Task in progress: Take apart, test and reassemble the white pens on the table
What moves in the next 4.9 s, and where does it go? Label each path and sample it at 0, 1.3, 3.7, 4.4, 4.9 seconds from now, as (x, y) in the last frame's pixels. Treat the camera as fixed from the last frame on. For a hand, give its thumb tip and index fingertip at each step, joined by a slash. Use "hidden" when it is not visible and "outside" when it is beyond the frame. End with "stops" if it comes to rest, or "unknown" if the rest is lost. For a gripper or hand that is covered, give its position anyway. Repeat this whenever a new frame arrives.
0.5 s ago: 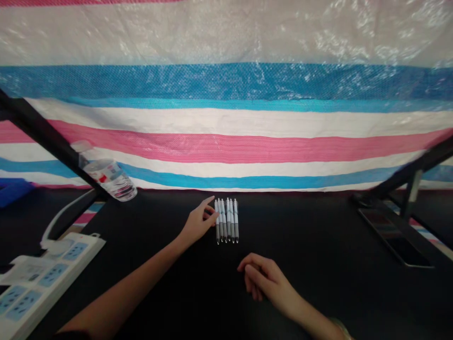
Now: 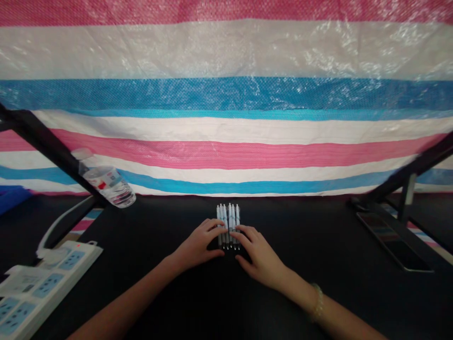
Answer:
white pen with grey grip: (219, 227) (237, 233) stops
white pen with grey grip: (222, 227) (241, 233) stops
white pen with grey grip: (226, 227) (247, 231) stops
white pen with grey grip: (231, 227) (251, 231) stops
white pen with grey grip: (234, 227) (255, 232) stops
white pen with grey grip: (238, 227) (257, 234) stops
right hand: (242, 256)/(230, 234) (261, 243)/(254, 237) stops

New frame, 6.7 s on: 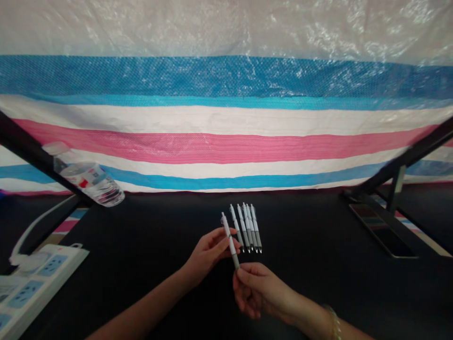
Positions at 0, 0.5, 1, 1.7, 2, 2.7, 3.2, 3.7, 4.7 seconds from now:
white pen with grey grip: (231, 243) (230, 245) (231, 247) (230, 251) (229, 251) (229, 251) (230, 252) (230, 254) (222, 249)
left hand: (232, 238)/(236, 232) (234, 245)/(234, 241) (233, 240)/(233, 238) (233, 241)/(233, 237) (232, 240)/(233, 237) (232, 240)/(232, 236) (232, 240)/(233, 238) (231, 241)/(233, 238) (218, 229)/(217, 232)
right hand: (238, 266)/(233, 286) (236, 269)/(235, 290) (237, 264)/(228, 278) (236, 268)/(229, 279) (235, 278)/(231, 277) (233, 278)/(227, 279) (234, 282)/(236, 281) (236, 268)/(231, 286) (233, 291)/(237, 289)

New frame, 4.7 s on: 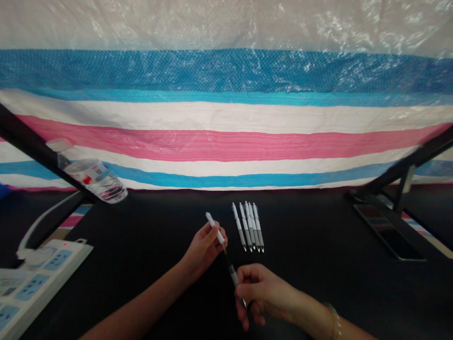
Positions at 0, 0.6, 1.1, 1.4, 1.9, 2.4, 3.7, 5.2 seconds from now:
white pen with grey grip: (224, 247) (232, 252) (229, 245) (228, 245) (229, 244) (228, 245) (228, 251) (227, 231)
left hand: (220, 227)/(219, 231) (233, 246)/(231, 245) (229, 238)/(227, 235) (228, 237)/(227, 234) (228, 236)/(227, 233) (228, 237)/(227, 233) (231, 240)/(225, 218) (231, 222)/(224, 202)
right hand: (235, 290)/(239, 288) (239, 267)/(238, 280) (241, 262)/(238, 278) (240, 265)/(239, 273) (242, 257)/(236, 276) (241, 254)/(237, 276) (241, 263)/(227, 278) (252, 255)/(239, 251)

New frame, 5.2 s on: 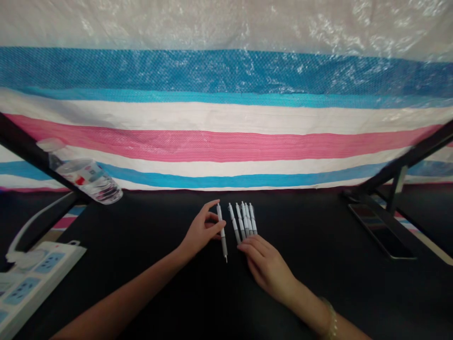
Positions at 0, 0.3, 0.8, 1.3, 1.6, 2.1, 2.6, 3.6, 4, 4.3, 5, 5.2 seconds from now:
white pen with grey grip: (222, 231) (226, 223) (229, 224) stops
white pen with grey grip: (235, 225) (235, 225) (238, 238) (255, 247) (233, 251) (226, 253) (225, 251) stops
left hand: (226, 222)/(220, 202) (231, 215)/(226, 197) (229, 253)/(228, 233) (228, 254)/(226, 235) (223, 248)/(221, 248) (218, 241)/(214, 251) (216, 245)/(215, 242) (217, 240)/(216, 241) stops
right hand: (247, 255)/(234, 252) (238, 258)/(232, 256) (238, 272)/(233, 276) (276, 257)/(280, 258) (253, 250)/(251, 254) (242, 265)/(233, 257) (237, 260)/(241, 271) (235, 266)/(238, 270) (238, 260)/(237, 270) (237, 260)/(237, 269) (233, 272)/(243, 268) (237, 262)/(238, 268)

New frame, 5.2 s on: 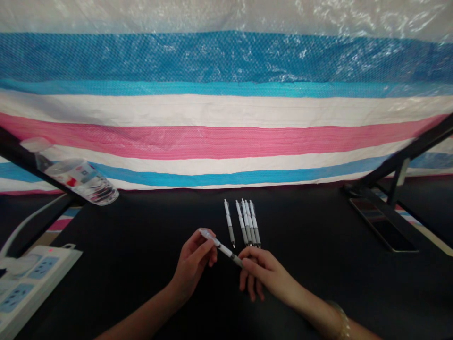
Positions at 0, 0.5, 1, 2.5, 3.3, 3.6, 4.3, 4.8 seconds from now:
white pen with grey grip: (224, 249) (224, 247) (217, 242) (225, 250) (225, 250) (225, 247) stops
left hand: (216, 239)/(215, 239) (214, 236)/(213, 237) (202, 228)/(201, 229) (219, 240)/(216, 244) (220, 241)/(217, 247) (218, 239)/(216, 244) (216, 238)/(213, 244) (215, 237)/(212, 243)
right hand: (238, 261)/(239, 266) (236, 265)/(245, 264) (238, 264)/(245, 265) (239, 259)/(245, 263) (244, 251)/(240, 269) stops

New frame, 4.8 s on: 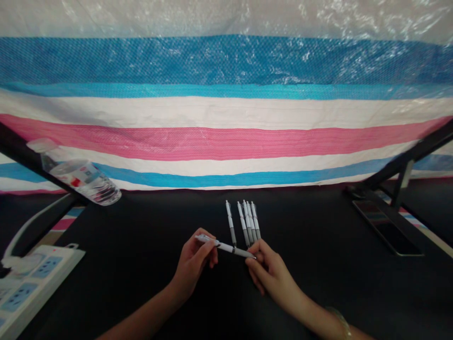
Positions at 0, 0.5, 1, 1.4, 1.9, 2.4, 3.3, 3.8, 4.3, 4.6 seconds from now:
white pen with grey grip: (225, 246) (225, 249) (225, 249) (227, 251) (220, 251) (222, 258) (224, 259) (227, 224) stops
left hand: (217, 238)/(214, 244) (217, 238)/(215, 244) (217, 239)/(215, 244) (218, 242)/(217, 245) (219, 240)/(215, 222) (225, 242)/(216, 219) (228, 242)/(220, 221) (230, 216)/(226, 197) (229, 245)/(230, 229) (228, 258)/(231, 245)
right hand: (244, 256)/(247, 264) (246, 253)/(243, 269) (243, 260)/(244, 273) (245, 256)/(248, 283) (240, 261)/(232, 277) (240, 260)/(232, 274) (239, 263)/(233, 276) (238, 270)/(233, 278) (247, 260)/(237, 251) (242, 264)/(236, 258)

